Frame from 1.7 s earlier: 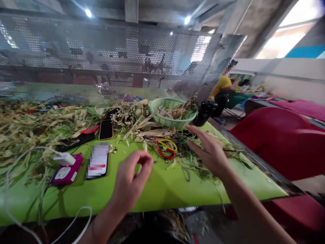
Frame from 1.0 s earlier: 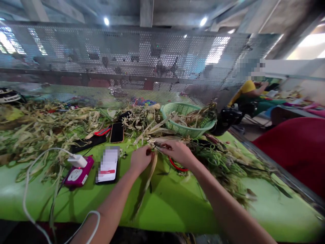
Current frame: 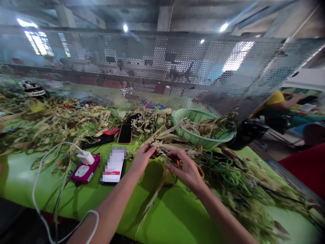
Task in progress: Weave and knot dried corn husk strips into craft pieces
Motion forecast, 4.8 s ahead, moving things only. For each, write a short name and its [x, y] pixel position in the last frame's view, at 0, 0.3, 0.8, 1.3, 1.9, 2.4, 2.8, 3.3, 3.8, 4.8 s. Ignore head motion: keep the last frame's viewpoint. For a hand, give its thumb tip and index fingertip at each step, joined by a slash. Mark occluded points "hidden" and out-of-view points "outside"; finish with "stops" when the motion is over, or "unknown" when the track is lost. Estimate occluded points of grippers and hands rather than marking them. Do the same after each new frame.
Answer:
long dried corn husk: [156, 192] [156, 192] [156, 192] [156, 192] [155, 176] [158, 163] [192, 131] [156, 141] [160, 145] [161, 139]
small knotted husk piece: [156, 145] [163, 153] [162, 152] [178, 142] hidden hidden hidden hidden hidden hidden
left hand: [157, 146]/[157, 149] [163, 150]/[163, 149] [159, 149]/[158, 151] [163, 151]/[159, 159] [163, 169]/[162, 171] [167, 155]/[167, 156] [153, 144]/[151, 141] [163, 154]/[163, 156] [162, 151]/[163, 152] [166, 155]/[161, 154]
right hand: [167, 164]/[167, 157] [169, 159]/[168, 155] [168, 159]/[167, 158] [182, 150]/[182, 147] [172, 103]/[174, 94] [172, 149]/[170, 148] [203, 144]/[208, 145] [164, 162]/[165, 159] [168, 157]/[169, 154] [167, 157]/[168, 159]

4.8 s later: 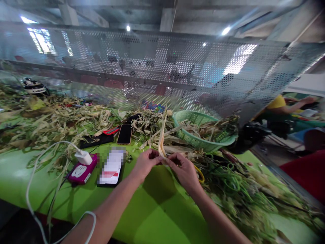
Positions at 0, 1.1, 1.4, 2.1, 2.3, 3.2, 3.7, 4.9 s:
long dried corn husk: [161, 141] [165, 144] [172, 147] [170, 148] [169, 148] [162, 146] [159, 142] [155, 145]
left hand: [165, 157]/[161, 156] [162, 152]/[158, 155] [168, 158]/[167, 159] [166, 159]/[166, 159] [166, 159]/[166, 160] [158, 153]/[156, 157] [159, 153]/[156, 158] [155, 153]/[153, 157]
right hand: [167, 159]/[167, 161] [165, 160]/[166, 158] [171, 156]/[170, 159] [168, 160]/[169, 162] [168, 160]/[168, 161] [177, 164]/[178, 165] [218, 161]/[213, 159] [168, 165]/[169, 167]

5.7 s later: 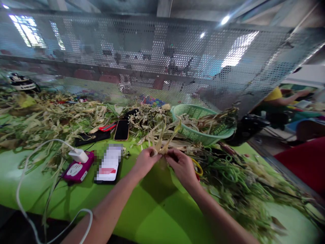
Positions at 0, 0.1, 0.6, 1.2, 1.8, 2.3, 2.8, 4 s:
long dried corn husk: [161, 144] [161, 144] [157, 141] [141, 137] [150, 136] [159, 146] [159, 146] [182, 149]
left hand: [163, 155]/[162, 155] [162, 155]/[162, 154] [162, 153]/[160, 155] [152, 148]/[148, 147] [160, 147]/[156, 153] [167, 154]/[168, 155] [167, 152]/[168, 159] [176, 162]/[175, 172]
right hand: [166, 157]/[164, 157] [166, 157]/[165, 157] [162, 158]/[163, 159] [193, 152]/[193, 153] [203, 146]/[202, 142] [169, 155]/[169, 154] [171, 151]/[170, 151] [177, 147]/[174, 161]

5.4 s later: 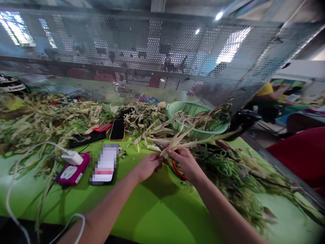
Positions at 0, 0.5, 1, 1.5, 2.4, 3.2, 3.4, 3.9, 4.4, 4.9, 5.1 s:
long dried corn husk: [174, 144] [148, 136] [148, 138] [151, 136] [159, 141] [171, 147] [171, 146] [174, 144] [177, 143] [140, 139] [142, 140]
scissors with red and yellow handles: [178, 168] [178, 168] [178, 168] [178, 168] [178, 168] [178, 168] [178, 168] [178, 168] [178, 168] [179, 163] [171, 159]
left hand: [167, 158]/[168, 164] [158, 145]/[159, 145] [156, 144]/[158, 144] [161, 148]/[161, 149] unknown
right hand: [167, 149]/[166, 149] [165, 149]/[167, 147] [157, 154]/[157, 161] [156, 156]/[150, 154] [161, 153]/[158, 146] [165, 151]/[166, 153] [165, 151]/[166, 153] [174, 146]/[172, 146] [176, 144]/[175, 147] [178, 160]/[174, 153] [174, 157]/[168, 149]

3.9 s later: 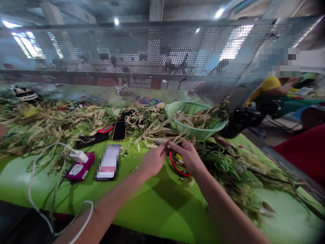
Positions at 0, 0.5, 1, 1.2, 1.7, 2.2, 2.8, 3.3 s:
long dried corn husk: [170, 142] [173, 141] [139, 139] [140, 139] [148, 143] [147, 132] [144, 139] [149, 143]
scissors with red and yellow handles: [178, 163] [178, 163] [177, 160] [169, 157] [171, 154] stops
left hand: [168, 150]/[172, 151] [175, 147]/[179, 149] [137, 127]/[138, 130] [139, 128]/[140, 131] [146, 131]/[148, 136] [149, 132]/[148, 138] [147, 131]/[146, 138] [153, 135]/[152, 141]
right hand: [169, 143]/[168, 144] [171, 141]/[172, 145] [176, 158]/[173, 151] [172, 155]/[167, 148] [150, 158]/[152, 162] [154, 157]/[155, 162] [197, 161]/[188, 157] [200, 158]/[204, 159]

